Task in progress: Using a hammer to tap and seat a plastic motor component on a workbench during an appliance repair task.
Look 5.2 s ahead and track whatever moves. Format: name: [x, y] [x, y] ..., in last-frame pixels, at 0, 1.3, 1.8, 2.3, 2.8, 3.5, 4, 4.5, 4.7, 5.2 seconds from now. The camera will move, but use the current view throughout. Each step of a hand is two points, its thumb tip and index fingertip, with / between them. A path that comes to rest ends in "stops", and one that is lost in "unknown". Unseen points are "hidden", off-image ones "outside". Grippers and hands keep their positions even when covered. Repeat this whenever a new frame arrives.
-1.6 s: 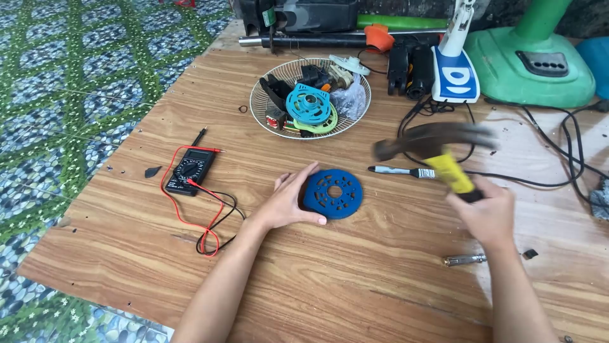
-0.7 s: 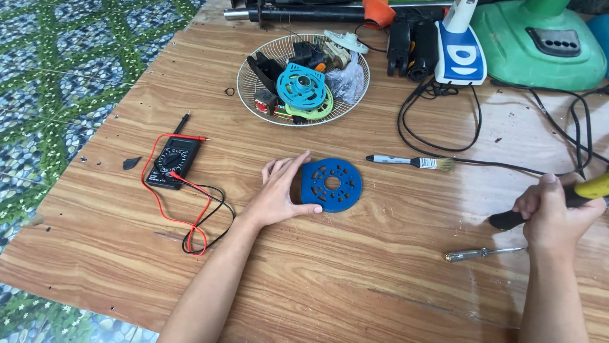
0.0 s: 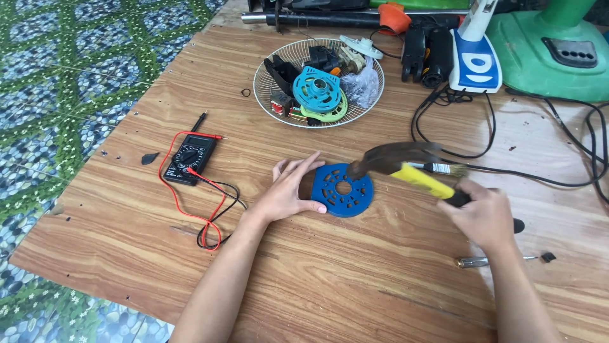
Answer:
claw hammer with yellow and black handle: [434, 187] [406, 201] [404, 200] [405, 199] [434, 189] outside [593, 183] [437, 185] [410, 197] [411, 199]
right hand: [439, 203]/[451, 198] [420, 213]/[434, 202] [414, 210]/[426, 202] [417, 211]/[429, 202] [433, 202]/[453, 200] [583, 191]/[595, 215] [535, 181]/[542, 209] [435, 199]/[455, 203] [422, 214]/[438, 210] [419, 212]/[438, 211]

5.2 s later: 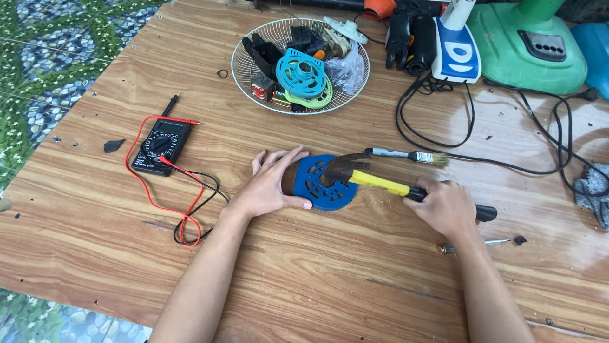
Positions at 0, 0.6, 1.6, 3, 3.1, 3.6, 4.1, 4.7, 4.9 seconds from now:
claw hammer with yellow and black handle: [394, 187] [416, 177] [606, 193] [401, 184] [397, 188] [392, 189] [431, 173] [596, 187] [607, 189]
right hand: [402, 200]/[419, 198] [415, 192]/[433, 190] [565, 178]/[574, 191] [405, 198]/[422, 198] [404, 199]/[422, 198] [403, 201]/[419, 198] [424, 188]/[441, 189] [551, 174]/[569, 185] [562, 174]/[575, 188]

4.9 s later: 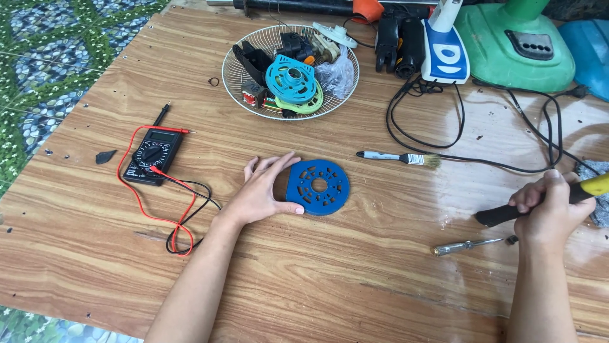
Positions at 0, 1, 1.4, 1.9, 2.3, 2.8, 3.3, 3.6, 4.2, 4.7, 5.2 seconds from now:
claw hammer with yellow and black handle: [596, 186] [404, 185] [386, 193] [386, 194] [417, 181] [556, 168] [589, 187] [551, 162] [395, 181] [389, 188] [386, 191]
right hand: [551, 172]/[565, 186] [406, 198]/[421, 197] [396, 203]/[413, 201] [395, 204]/[412, 203] [413, 194]/[428, 194] [509, 164]/[520, 180] [551, 173]/[565, 184] [505, 164]/[512, 182] [399, 197]/[413, 193] [398, 200]/[414, 196] [395, 201]/[412, 198]

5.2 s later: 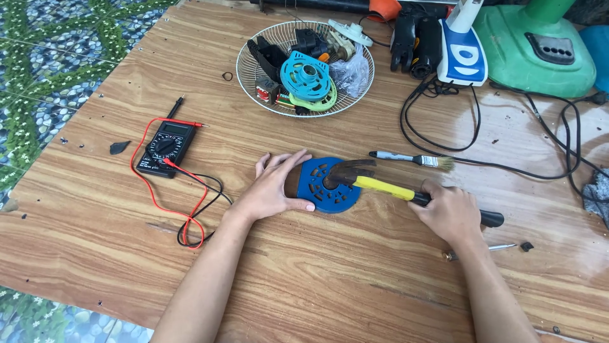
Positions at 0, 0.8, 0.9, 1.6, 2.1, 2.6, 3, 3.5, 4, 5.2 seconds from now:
claw hammer with yellow and black handle: [398, 191] [559, 173] [586, 186] [580, 171] [427, 175] [402, 186] [401, 187] [399, 189] [395, 195] [454, 174]
right hand: [407, 202]/[424, 200] [515, 171]/[514, 196] [541, 176]/[564, 195] [525, 173]/[527, 196] [424, 194]/[439, 190] [408, 199]/[428, 195] [408, 199]/[425, 195] [407, 201]/[426, 197] [406, 206]/[423, 201] [446, 187]/[458, 197]

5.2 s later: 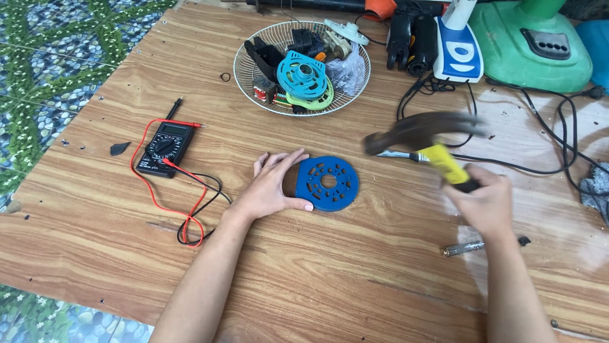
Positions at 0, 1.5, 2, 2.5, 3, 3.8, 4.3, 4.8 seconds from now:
claw hammer with yellow and black handle: [451, 171] [421, 172] [395, 186] [401, 182] [555, 157] [547, 160] [396, 187] [395, 188]
right hand: [442, 183]/[455, 193] [424, 192]/[429, 185] [404, 203]/[416, 197] [407, 197]/[422, 194] [509, 164]/[512, 186] [504, 163]/[505, 190] [406, 199]/[418, 194] [402, 200]/[418, 197]

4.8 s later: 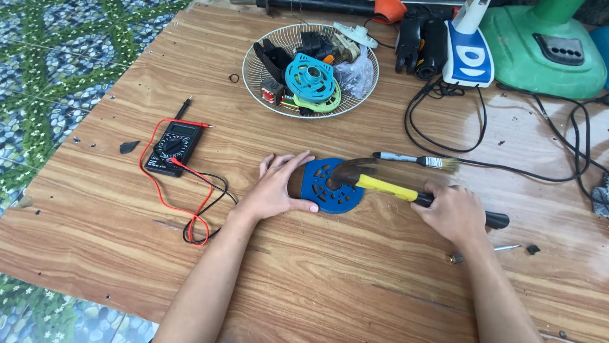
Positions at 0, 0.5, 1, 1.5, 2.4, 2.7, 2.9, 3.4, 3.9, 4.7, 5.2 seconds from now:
claw hammer with yellow and black handle: [402, 192] [438, 181] outside [572, 167] [403, 191] [395, 189] [439, 176] outside [589, 173] [396, 196] [396, 196]
right hand: [408, 205]/[425, 202] [434, 195]/[451, 194] [583, 194]/[588, 212] [522, 174]/[523, 193] [409, 206]/[424, 202] [406, 200]/[422, 190] [441, 191]/[450, 191] [554, 179]/[555, 201] [534, 176]/[533, 200] [409, 207]/[423, 204] [407, 209]/[422, 204]

